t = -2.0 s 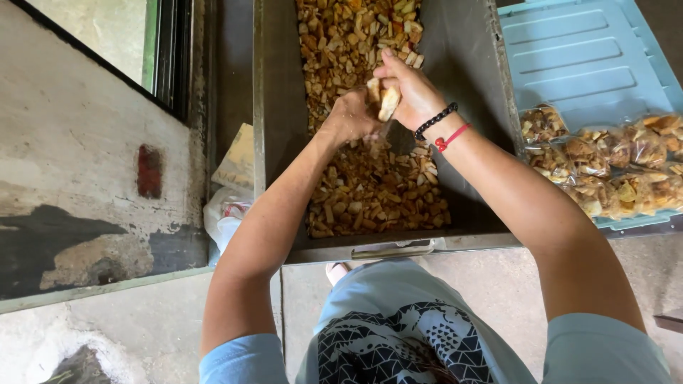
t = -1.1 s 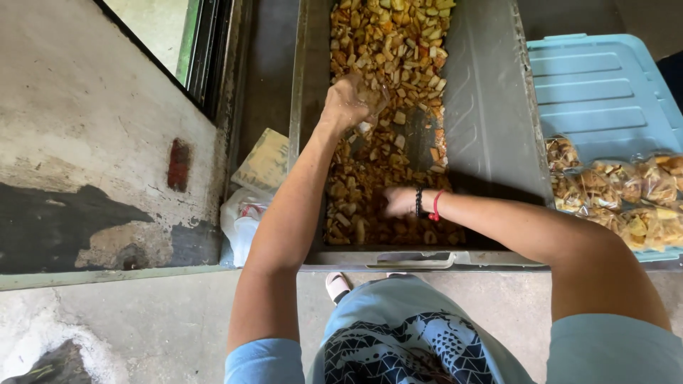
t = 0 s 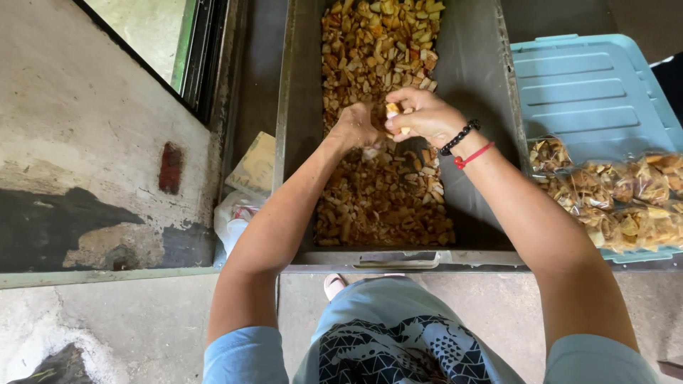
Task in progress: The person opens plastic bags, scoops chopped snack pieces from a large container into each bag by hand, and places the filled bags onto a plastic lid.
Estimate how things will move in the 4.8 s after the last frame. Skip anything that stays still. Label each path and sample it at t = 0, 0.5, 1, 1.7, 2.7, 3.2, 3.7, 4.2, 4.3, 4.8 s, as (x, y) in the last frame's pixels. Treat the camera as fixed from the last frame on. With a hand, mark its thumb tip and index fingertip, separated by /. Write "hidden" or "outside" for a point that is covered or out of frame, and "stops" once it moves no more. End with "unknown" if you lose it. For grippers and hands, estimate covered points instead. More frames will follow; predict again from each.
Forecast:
clear plastic snack bag: (375, 133) (378, 114) (400, 94) (369, 53) (381, 69) (375, 69) (397, 98) (528, 77) (580, 82) (552, 150)
left hand: (379, 143)/(374, 121) (381, 114)/(373, 85) (393, 124)/(384, 71) (389, 93)/(354, 47) (387, 106)/(349, 35) (388, 114)/(353, 46) (387, 129)/(387, 81) (388, 126)/(385, 72) (387, 127)/(386, 76) (353, 106)/(349, 64)
right hand: (388, 122)/(387, 101) (393, 131)/(390, 120) (439, 61)/(438, 79) (422, 182)/(411, 162) (445, 60)/(439, 50) (394, 24)/outside (425, 67)/(427, 70) (575, 40)/(567, 36) (637, 46)/(629, 48) (552, 154)/(554, 150)

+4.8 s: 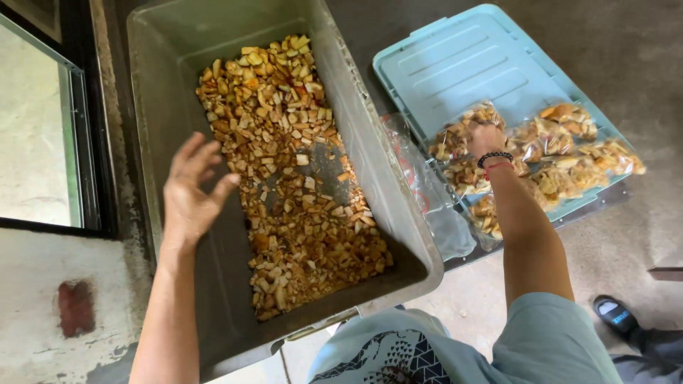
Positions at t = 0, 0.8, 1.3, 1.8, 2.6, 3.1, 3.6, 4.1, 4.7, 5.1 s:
clear plastic snack bag: (467, 130) (459, 143) (451, 158) stops
clear plastic snack bag: hidden hidden hidden hidden (269, 131) (274, 159) (274, 163) (191, 131) (192, 120) (215, 147)
left hand: (234, 179)/(211, 141) (183, 241)/(179, 233) (217, 242)/(213, 241) (216, 247)/(218, 245) (248, 161)/(271, 151) (248, 153)/(251, 158) (258, 161)/(263, 160) (173, 138)/(159, 128) (197, 161)/(179, 127) (218, 158)/(210, 138)
right hand: (469, 135)/(469, 130) (332, 191)/(341, 185) (327, 198)/(326, 189) (324, 205)/(326, 196) (269, 132)/(264, 136) (281, 149)/(285, 134) (284, 140)/(287, 145) (283, 156)/(276, 141) (287, 214)/(278, 203) (293, 277)/(283, 265)

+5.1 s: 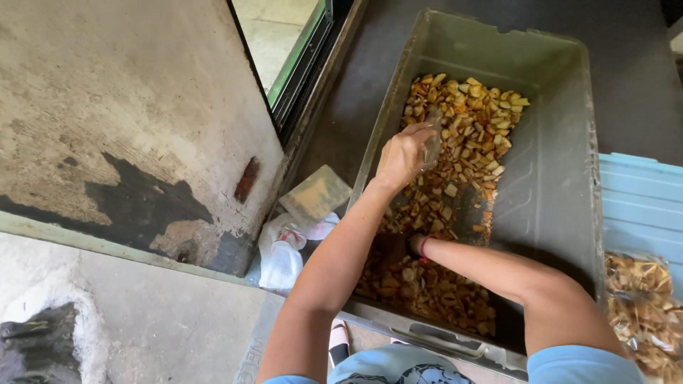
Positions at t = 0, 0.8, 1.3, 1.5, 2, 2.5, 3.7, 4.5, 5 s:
clear plastic snack bag: (430, 141) (429, 173) (437, 199) (440, 202) (437, 199) (437, 187) (418, 188) (428, 200) (434, 206)
handful of chopped snack pieces: hidden (459, 208) (469, 190) (460, 184) (452, 181) hidden hidden hidden hidden
handful of chopped snack pieces: hidden hidden hidden hidden hidden hidden hidden (467, 198) (448, 194)
left hand: (425, 151)/(433, 133) (434, 177)/(425, 164) (438, 199)/(433, 187) (447, 199)/(446, 182) (448, 198)/(441, 173) (450, 190)/(449, 159) (421, 191)/(411, 168) (432, 202)/(435, 180) (441, 210)/(444, 186)
right hand: (378, 278)/(370, 261) (456, 214)/(447, 195) (473, 165)/(464, 165) (467, 171)/(460, 161) (454, 191)/(451, 165) (450, 176)/(450, 164) (395, 285)/(398, 278) (456, 167)/(449, 169) (455, 161)/(447, 168)

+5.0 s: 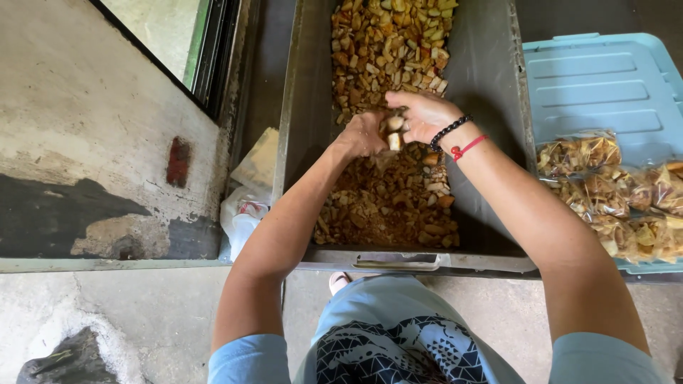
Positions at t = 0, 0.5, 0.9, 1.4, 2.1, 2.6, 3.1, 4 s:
clear plastic snack bag: (384, 147) (374, 136) (390, 105) (451, 90) (658, 143) (616, 145) (626, 144) (599, 157)
left hand: (391, 149)/(390, 125) (371, 107)/(384, 88) (392, 130)/(388, 90) (412, 128)/(403, 74) (378, 126)/(378, 89) (378, 129)/(381, 96) (369, 131)/(370, 101) (307, 60)/(292, 35)
right hand: (391, 96)/(387, 105) (395, 124)/(395, 126) (411, 87)/(405, 89) (467, 74)/(464, 74) (649, 137)/(649, 136) (574, 152)/(591, 162) (613, 150)/(607, 154) (586, 105)/(593, 108)

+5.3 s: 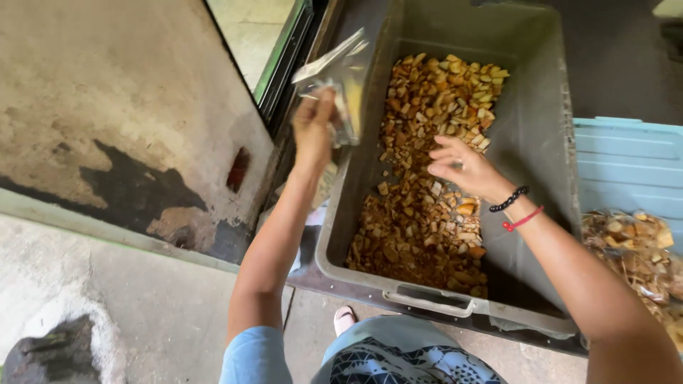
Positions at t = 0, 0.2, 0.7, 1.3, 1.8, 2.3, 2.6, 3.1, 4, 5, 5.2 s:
clear plastic snack bag: (336, 85) (457, 116) (466, 157) (425, 101) (453, 132) (440, 121) (444, 123) (433, 127) (422, 134) (432, 163) (436, 172)
left hand: (331, 103)/(337, 102) (430, 127)/(435, 119) (448, 127)/(450, 116) (414, 98)/(410, 96) (453, 113)/(450, 119) (435, 110)/(431, 109) (434, 122)/(432, 112) (437, 134)/(439, 123) (429, 136)/(427, 122) (440, 164)/(443, 149) (439, 179)/(436, 160)
right hand: (437, 169)/(435, 142) (467, 141)/(455, 124) (470, 151)/(469, 154) (495, 139)/(520, 120) (471, 125)/(473, 127) (450, 176)/(461, 181) (415, 262)/(416, 258) (352, 267)/(351, 250) (355, 264)/(350, 258) (451, 154)/(449, 144) (456, 151)/(454, 149)

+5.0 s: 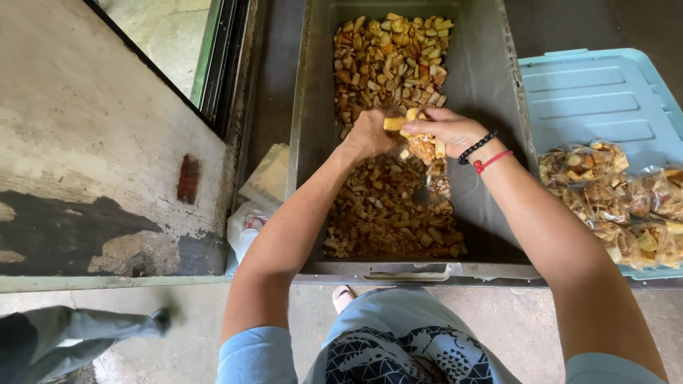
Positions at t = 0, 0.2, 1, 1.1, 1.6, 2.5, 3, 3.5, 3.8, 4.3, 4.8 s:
clear plastic snack bag: (393, 139) (398, 147) (376, 127) (379, 122) (378, 123) (402, 145) (387, 133) (424, 110) (425, 96) (393, 68) (387, 57)
left hand: (400, 139)/(401, 122) (402, 154)/(397, 134) (376, 125)/(364, 126) (376, 126)/(364, 127) (371, 121)/(368, 99) (400, 140)/(397, 137) (394, 112)/(388, 99) (415, 143)/(416, 108) (421, 134)/(417, 97) (401, 95)/(378, 65) (398, 87)/(378, 60)
right hand: (408, 127)/(406, 117) (413, 122)/(412, 120) (391, 209)/(389, 193) (378, 229)/(374, 219) (377, 243)/(367, 237) (404, 125)/(397, 110) (403, 122)/(404, 122) (461, 76)/(461, 87) (461, 57)/(455, 57) (437, 178)/(433, 169) (431, 146)/(427, 144)

